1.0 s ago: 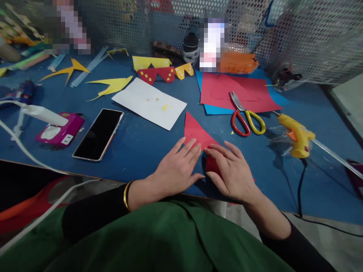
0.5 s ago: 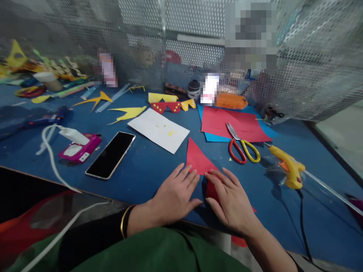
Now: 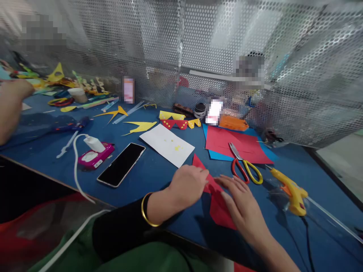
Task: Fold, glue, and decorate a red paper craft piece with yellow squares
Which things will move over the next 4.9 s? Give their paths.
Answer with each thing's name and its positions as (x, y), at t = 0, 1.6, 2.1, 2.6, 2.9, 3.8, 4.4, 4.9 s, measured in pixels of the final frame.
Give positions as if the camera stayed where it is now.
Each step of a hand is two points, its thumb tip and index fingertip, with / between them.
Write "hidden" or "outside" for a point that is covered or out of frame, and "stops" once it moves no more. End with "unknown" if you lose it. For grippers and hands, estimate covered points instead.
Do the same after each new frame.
folded red paper cutout: (216, 194) (215, 193) (215, 193) (215, 193) (215, 193) (215, 194) (214, 194) (224, 179)
red paper glasses with yellow squares: (174, 124) (209, 105) (207, 104) (184, 126) (184, 125) (181, 124) stops
left hand: (207, 181)/(207, 176) (205, 107)/(207, 110) (202, 107)/(205, 108) (187, 123)/(184, 117) (179, 118)/(183, 117) (202, 168)/(207, 169) (202, 159)/(206, 159) (212, 160)/(207, 159)
right hand: (220, 192)/(214, 180) (213, 173)/(211, 167) (212, 174)/(210, 167) (213, 174)/(210, 168) (213, 174)/(209, 168) (207, 172)/(207, 172) (207, 172)/(208, 173) (223, 159)/(227, 164)

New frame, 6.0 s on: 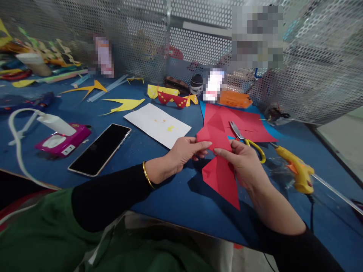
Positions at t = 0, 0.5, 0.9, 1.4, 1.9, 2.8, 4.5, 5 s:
folded red paper cutout: (220, 154) (221, 157) (221, 155) (218, 157) (227, 153) (222, 156) (211, 153) (209, 154)
yellow hot glue gun: (298, 167) (298, 167) (298, 167) (298, 167) (298, 167) (298, 167) (300, 165) (319, 170)
left hand: (211, 142)/(206, 148) (209, 144)/(208, 153) (206, 138)/(203, 146) (210, 143)/(206, 150) (216, 156)/(214, 160) (214, 141)/(210, 148) (203, 142)/(202, 143) (203, 143)/(208, 136)
right hand: (213, 149)/(216, 144) (210, 152)/(210, 145) (210, 151)/(211, 144) (206, 154)/(207, 145) (218, 145)/(221, 139) (212, 151)/(212, 142) (289, 169)/(304, 189) unknown

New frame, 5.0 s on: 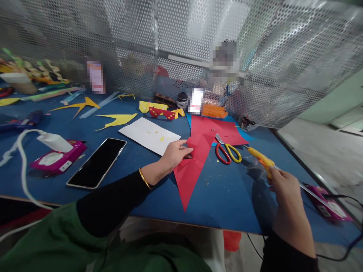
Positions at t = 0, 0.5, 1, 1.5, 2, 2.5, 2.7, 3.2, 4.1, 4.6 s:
folded red paper cutout: (197, 158) (197, 157) (197, 157) (196, 154) (199, 155) (195, 154) (192, 153) (191, 154) stops
yellow hot glue gun: (273, 162) (286, 164) (249, 168) (231, 143) (225, 145) (222, 147) (221, 147) (218, 153) (213, 153) (214, 153)
left hand: (192, 150)/(195, 143) (192, 149)/(193, 149) (192, 149)/(193, 150) (192, 148)/(190, 151) (200, 156)/(194, 142) (193, 151)/(190, 140) (189, 146)/(191, 140) (191, 147)/(197, 148) (192, 146)/(194, 153) (191, 146)/(194, 152)

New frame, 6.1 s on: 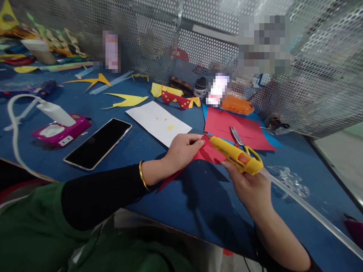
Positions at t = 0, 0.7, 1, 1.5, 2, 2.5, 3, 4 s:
folded red paper cutout: (200, 152) (200, 151) (200, 151) (201, 150) (211, 156) (210, 161) (207, 166) (200, 184)
yellow hot glue gun: (237, 156) (240, 155) (242, 155) (258, 150) (274, 150) (259, 154) (263, 155) (260, 157)
left hand: (204, 141)/(210, 145) (203, 142)/(211, 144) (203, 141)/(212, 144) (202, 142)/(210, 145) (212, 152)/(214, 142) (214, 155)/(216, 146) (214, 155)/(212, 153) (216, 172)/(209, 172)
right hand: (223, 160)/(224, 161) (225, 159)/(230, 169) (226, 158)/(229, 166) (244, 151)/(237, 154) (257, 152)/(257, 146) (237, 159)/(239, 152) (238, 161)/(240, 154) (235, 163)/(238, 155)

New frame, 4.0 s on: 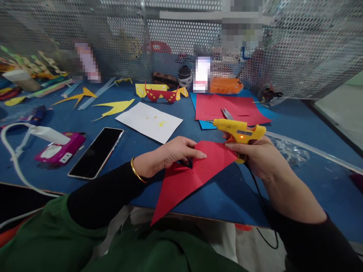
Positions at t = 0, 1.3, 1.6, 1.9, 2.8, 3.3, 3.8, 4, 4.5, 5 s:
folded red paper cutout: (196, 171) (201, 153) (201, 152) (201, 151) (201, 151) (201, 150) (202, 150) (201, 149) (206, 148) (207, 148)
yellow hot glue gun: (241, 132) (300, 141) (294, 141) (294, 140) (294, 146) stops
left hand: (208, 157)/(202, 158) (200, 135)/(196, 138) (200, 136)/(195, 138) (198, 134)/(195, 138) (196, 133)/(194, 136) (197, 135)/(195, 138) (202, 136)/(196, 138) (203, 135)/(196, 137) (197, 128)/(191, 141) (198, 128)/(193, 139)
right hand: (224, 144)/(227, 135) (290, 148)/(297, 155) (289, 148)/(291, 155) (299, 150)/(299, 151) (194, 138)/(197, 130) (194, 139)/(197, 131) (196, 139)/(199, 132) (191, 143)/(195, 133) (194, 142)/(198, 133) (194, 141)/(199, 131)

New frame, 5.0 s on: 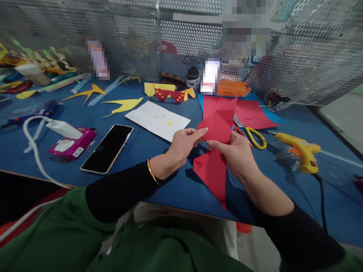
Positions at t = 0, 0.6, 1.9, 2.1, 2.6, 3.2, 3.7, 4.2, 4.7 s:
folded red paper cutout: (218, 147) (215, 150) (228, 137) (225, 137) (222, 146) (220, 148) (219, 151) (218, 151) (217, 153)
yellow hot glue gun: (302, 150) (302, 150) (302, 150) (302, 150) (301, 145) (321, 145) (275, 157) (262, 158) (243, 165)
left hand: (210, 128)/(204, 139) (216, 135)/(209, 138) (211, 137)/(216, 135) (208, 134)/(212, 133) (209, 138)/(212, 139) (208, 138)/(212, 139) (209, 140)/(212, 141) (209, 140)/(214, 141) (209, 141)/(215, 141)
right hand: (206, 140)/(210, 131) (203, 143)/(206, 134) (229, 120)/(227, 125) (248, 115)/(241, 124) (292, 152)/(301, 168) (307, 152)/(305, 159) (265, 164)/(257, 158) (244, 165)/(240, 161) (230, 169)/(232, 164)

